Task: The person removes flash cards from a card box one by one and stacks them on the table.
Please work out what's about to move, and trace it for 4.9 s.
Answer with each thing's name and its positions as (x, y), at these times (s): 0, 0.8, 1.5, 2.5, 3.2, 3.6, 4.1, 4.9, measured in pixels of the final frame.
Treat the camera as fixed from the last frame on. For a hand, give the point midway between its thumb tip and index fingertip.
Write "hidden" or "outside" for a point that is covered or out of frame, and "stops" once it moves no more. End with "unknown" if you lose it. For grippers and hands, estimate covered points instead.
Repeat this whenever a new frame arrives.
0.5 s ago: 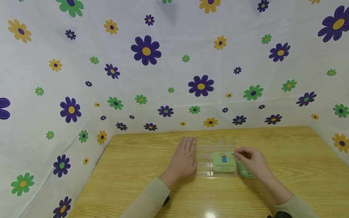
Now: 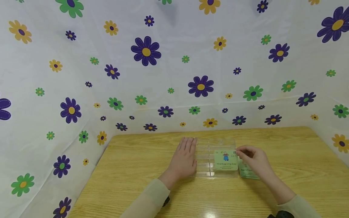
green Thanksgiving Day flash card: (226, 160) (231, 158) (234, 158) (244, 157) (251, 158) (253, 160) (253, 162) (251, 164)
right hand: (227, 149) (231, 147) (235, 147) (244, 145) (251, 146) (252, 148) (252, 150) (250, 152)

